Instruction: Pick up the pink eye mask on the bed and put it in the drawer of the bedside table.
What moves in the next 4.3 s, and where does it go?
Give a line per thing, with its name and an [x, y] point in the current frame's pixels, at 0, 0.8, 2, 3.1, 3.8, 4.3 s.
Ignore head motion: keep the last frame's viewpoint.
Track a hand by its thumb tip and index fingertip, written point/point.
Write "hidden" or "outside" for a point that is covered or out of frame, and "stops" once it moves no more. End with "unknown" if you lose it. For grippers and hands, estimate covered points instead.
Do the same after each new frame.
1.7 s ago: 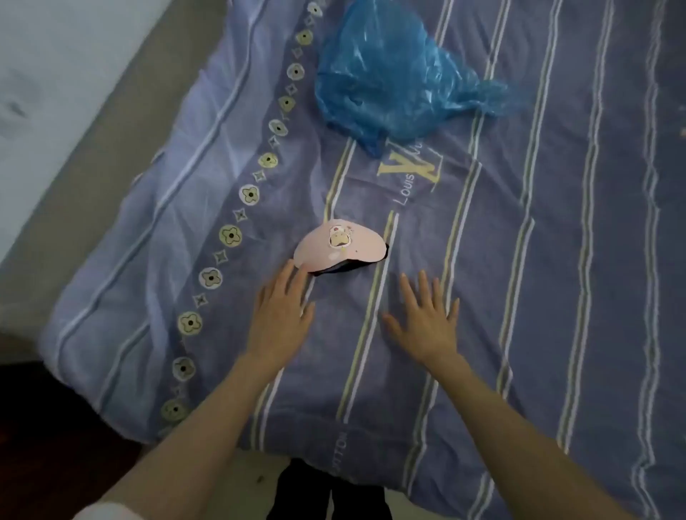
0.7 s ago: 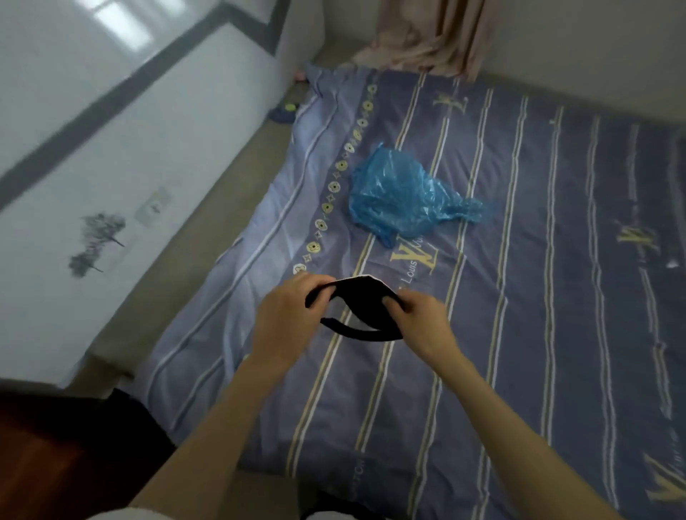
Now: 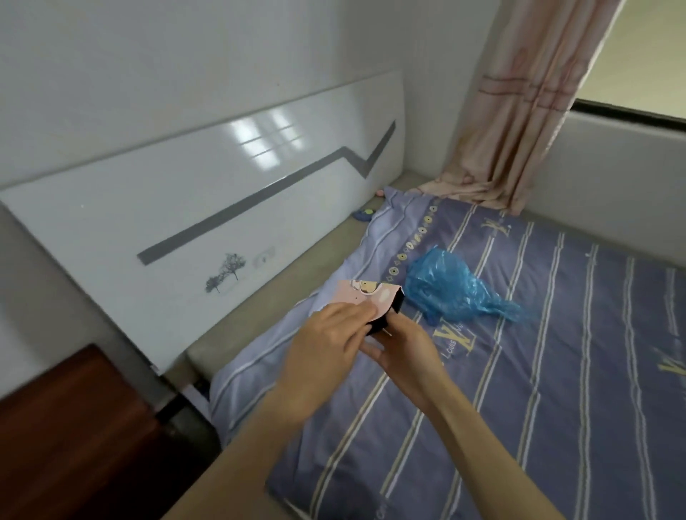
pink eye mask: [368, 298] [269, 377] outside outside [155, 497] [154, 497]
left hand: [365, 325]/[375, 305] [255, 437]/[251, 428] outside outside outside outside
right hand: [377, 311]/[356, 302] [294, 371]/[276, 357] [97, 479]/[72, 461] [28, 501]/[21, 505] [145, 480]/[158, 437] [147, 479]/[156, 443]

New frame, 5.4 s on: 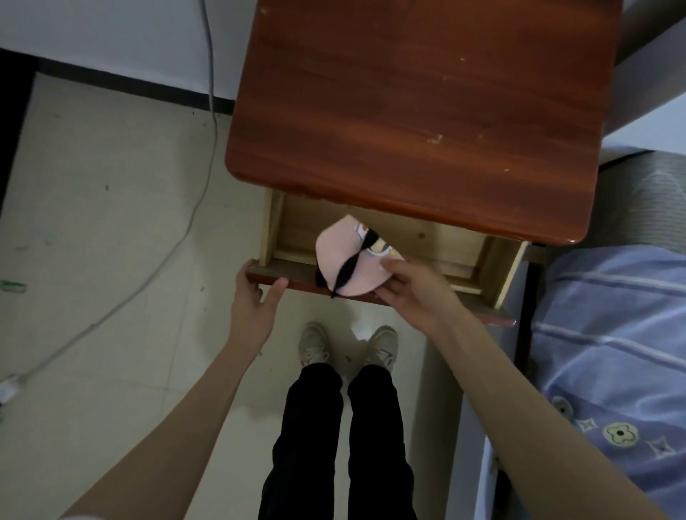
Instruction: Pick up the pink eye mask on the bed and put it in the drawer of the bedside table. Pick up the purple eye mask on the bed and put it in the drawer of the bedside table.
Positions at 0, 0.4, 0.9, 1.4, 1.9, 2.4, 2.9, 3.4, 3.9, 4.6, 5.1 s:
pink eye mask: [354, 257] [311, 222] [315, 230] stops
left hand: [284, 278]/[256, 260] [280, 279]/[254, 257] [277, 289]/[253, 246] outside unknown
right hand: [378, 267]/[375, 258] [329, 229]/[329, 216] [378, 275]/[393, 263] outside unknown

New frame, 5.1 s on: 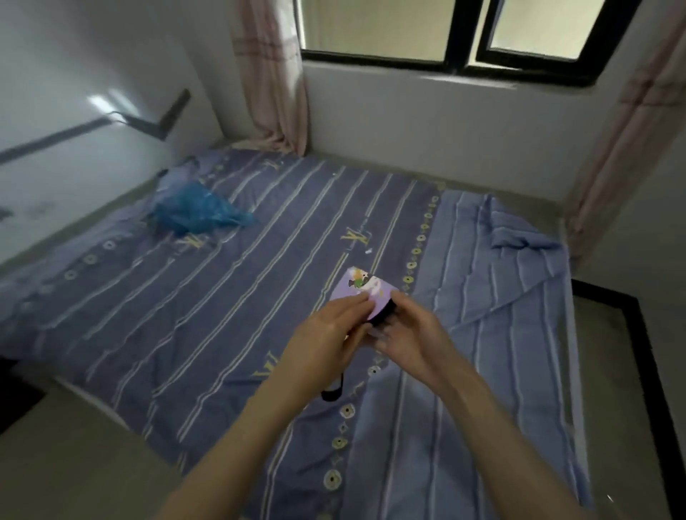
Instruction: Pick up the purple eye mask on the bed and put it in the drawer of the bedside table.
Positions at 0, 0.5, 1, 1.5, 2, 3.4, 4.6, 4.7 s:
purple eye mask: [362, 293] [112, 388] outside outside outside outside outside outside
left hand: [366, 323]/[373, 299] [96, 458]/[58, 429] outside outside outside outside outside outside
right hand: [384, 292]/[358, 293] [117, 363]/[112, 352] outside outside outside outside outside outside

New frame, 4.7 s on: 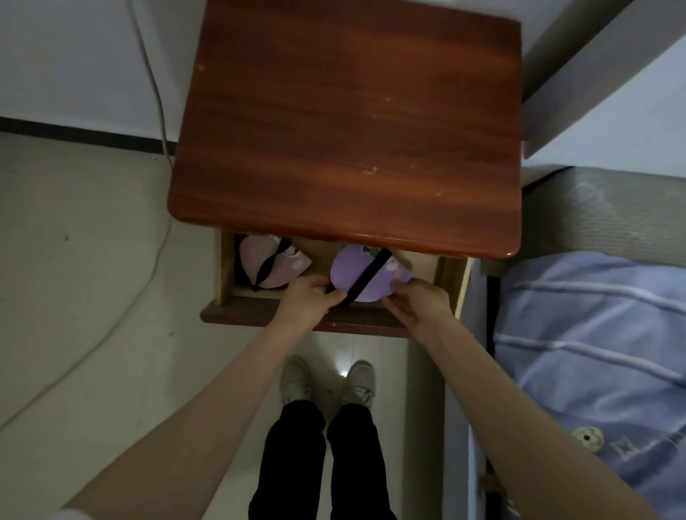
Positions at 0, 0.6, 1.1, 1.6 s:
wooden bedside table drawer: [339, 292] [339, 292] [343, 289] [349, 253]
left hand: [346, 289]/[344, 285] [284, 313]/[293, 310] [261, 317]/[273, 326] [252, 253]/[276, 259]
right hand: [391, 286]/[391, 278] [406, 305]/[397, 297] [454, 313]/[413, 328] [492, 265]/[427, 271]

